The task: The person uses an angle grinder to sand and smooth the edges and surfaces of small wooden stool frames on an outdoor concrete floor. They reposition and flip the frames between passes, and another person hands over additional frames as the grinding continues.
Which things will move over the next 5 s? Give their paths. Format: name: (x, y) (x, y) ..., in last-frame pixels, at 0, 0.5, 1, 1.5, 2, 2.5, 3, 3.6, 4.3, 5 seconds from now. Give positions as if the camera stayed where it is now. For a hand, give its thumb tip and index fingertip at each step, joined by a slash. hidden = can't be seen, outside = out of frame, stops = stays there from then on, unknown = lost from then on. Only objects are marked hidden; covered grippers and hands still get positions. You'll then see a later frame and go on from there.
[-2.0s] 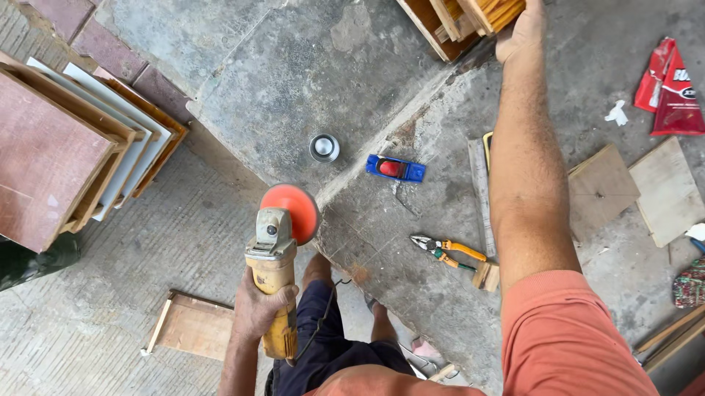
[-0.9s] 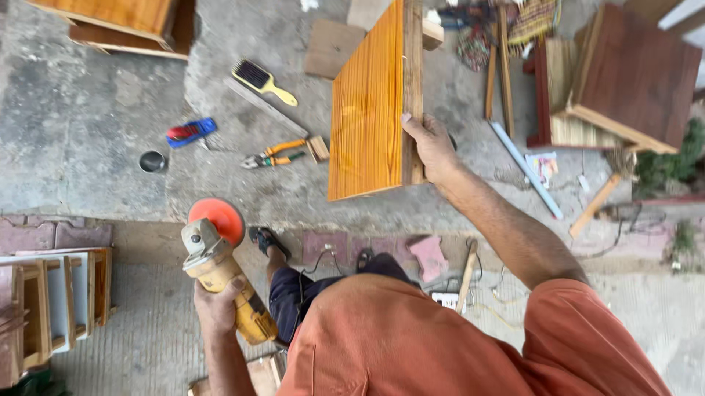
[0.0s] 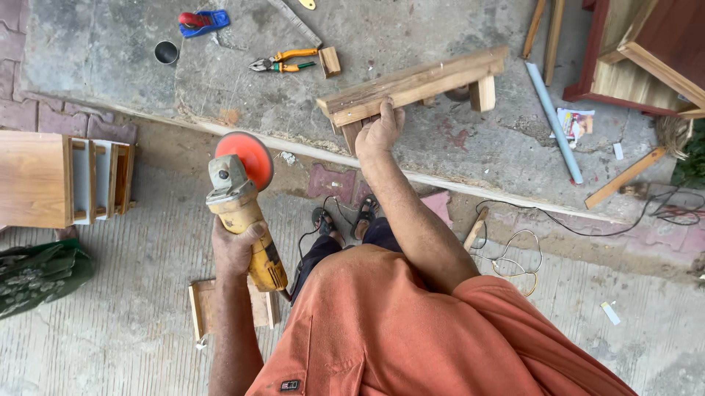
yellow angle grinder with orange disc: (242, 211) (245, 194) (272, 189) (291, 189) (302, 181) (302, 125) (321, 120) (404, 95) (396, 96) (278, 198)
small wooden stool with orange woodgrain top: (413, 90) (398, 56) (390, 62) (388, 62) (388, 62) (384, 65) (384, 67) (373, 61) (381, 62) (384, 60)
left hand: (261, 224)/(243, 204) (264, 207)/(246, 189) (295, 198)/(271, 181) (314, 200)/(289, 184) (327, 191)/(300, 175) (326, 135)/(295, 123) (345, 134)/(312, 116) (424, 119)/(393, 90) (415, 115)/(380, 84) (299, 195)/(261, 190)
right hand: (389, 94)/(391, 92) (363, 60)/(366, 54) (387, 65)/(389, 61) (416, 66)/(417, 57) (411, 65)/(408, 58) (481, 81)/(472, 72) (462, 88)/(450, 76) (463, 89)/(450, 78) (465, 89)/(453, 76) (442, 35)/(425, 34)

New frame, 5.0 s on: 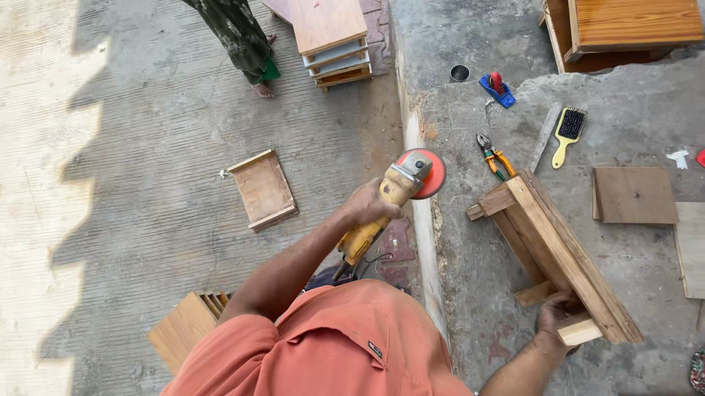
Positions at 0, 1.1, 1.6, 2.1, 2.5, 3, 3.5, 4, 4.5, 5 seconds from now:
yellow angle grinder with orange disc: (390, 198) (375, 195) (390, 198) (439, 201) (463, 200) (463, 200) (497, 196) (505, 210) (525, 274) (515, 245)
small wooden stool with orange woodgrain top: (551, 255) (581, 269) (548, 265) (532, 265) (543, 265) (541, 262) (556, 268) (560, 271) (557, 260) (561, 266)
left hand: (399, 214)/(390, 183) (377, 210)/(375, 184) (390, 217)/(393, 195) (437, 225)/(438, 194) (461, 225)/(463, 193) (460, 224)/(463, 194) (492, 221)/(500, 189) (500, 236)/(506, 203) (504, 295)/(527, 254) (504, 271)/(515, 235)
right hand: (608, 305)/(599, 287) (621, 267)/(609, 261) (558, 263)/(562, 259) (530, 275)/(528, 269) (500, 308)/(557, 325) (540, 329)/(596, 373) (563, 356)/(573, 351) (547, 355)/(565, 347) stops

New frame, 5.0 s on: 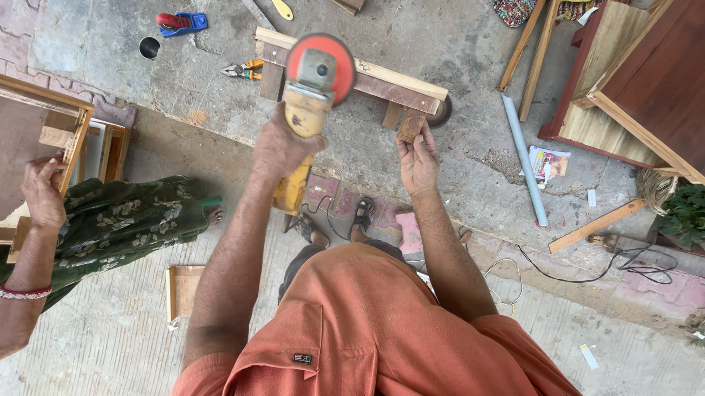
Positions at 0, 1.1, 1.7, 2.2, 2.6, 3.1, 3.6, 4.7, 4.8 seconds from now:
yellow angle grinder with orange disc: (305, 119) (375, 137) (312, 120) (245, 193) (240, 204) (232, 211) (221, 210) (281, 132) (287, 134)
small wooden stool with orange woodgrain top: (355, 80) (342, 74) (355, 82) (358, 80) (326, 67) (412, 66) (395, 107) (387, 115) (388, 116)
left hand: (323, 144)/(297, 112) (379, 165)/(361, 118) (328, 147)/(301, 114) (266, 210)/(237, 193) (261, 221)/(234, 203) (248, 226)/(227, 209) (240, 227)/(222, 205) (298, 154)/(276, 127) (303, 155)/(281, 128)
right hand: (419, 137)/(421, 117) (422, 140)/(415, 120) (437, 127)/(409, 117) (438, 84)/(422, 82) (428, 57)/(412, 53) (414, 20)/(412, 22) (384, 85)/(384, 82) (455, 166)/(441, 154) (454, 166)/(440, 154)

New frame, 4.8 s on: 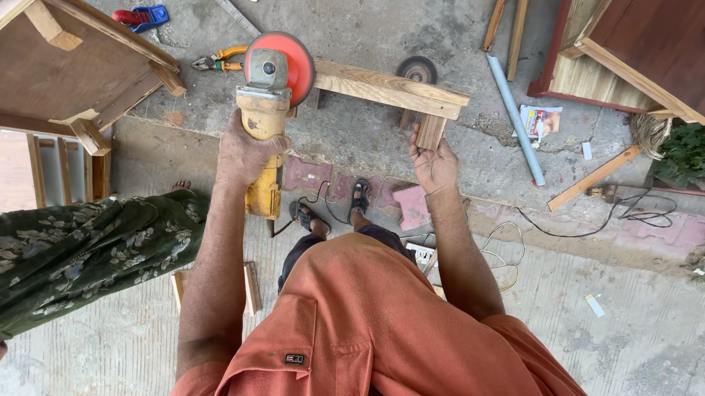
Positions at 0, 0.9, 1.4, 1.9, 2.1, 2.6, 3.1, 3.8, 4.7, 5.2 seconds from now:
yellow angle grinder with orange disc: (266, 122) (408, 138) (299, 132) (236, 188) (242, 197) (250, 209) (238, 218) (243, 223) (273, 235) (251, 233)
small wooden stool with orange woodgrain top: (369, 90) (340, 81) (363, 85) (378, 86) (382, 82) (386, 82) (381, 40) (309, 42) (124, 167) (106, 326)
left hand: (286, 142)/(259, 117) (410, 170)/(397, 124) (318, 155)/(290, 124) (257, 195)/(229, 183) (262, 203)/(236, 191) (268, 218)/(246, 205) (256, 226)/(243, 212) (259, 230)/(236, 217) (282, 227)/(264, 214) (261, 240)/(248, 232)
right hand: (443, 134)/(428, 124) (436, 130)/(423, 119) (447, 124)/(423, 115) (453, 121)/(459, 89) (447, 118)/(467, 84) (460, 119)/(440, 113) (449, 46)/(432, 41) (257, 52)/(264, 43) (21, 269)/(32, 239) (77, 102)/(87, 94)

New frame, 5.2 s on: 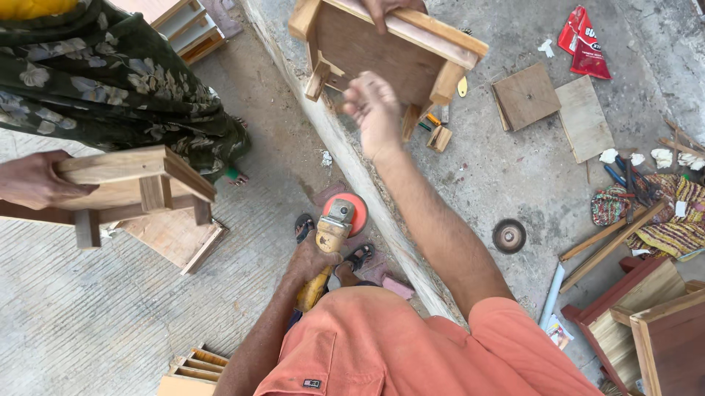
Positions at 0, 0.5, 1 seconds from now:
yellow angle grinder with orange disc: (329, 244) (311, 238) (328, 243)
small wooden stool with brown plywood underside: (386, 61) (406, 94) (503, 179)
left hand: (339, 260)/(322, 239) (323, 255)/(309, 233) (337, 259)/(325, 232)
right hand: (364, 79)/(362, 73) (462, 88)/(467, 84) (554, 202)/(552, 194)

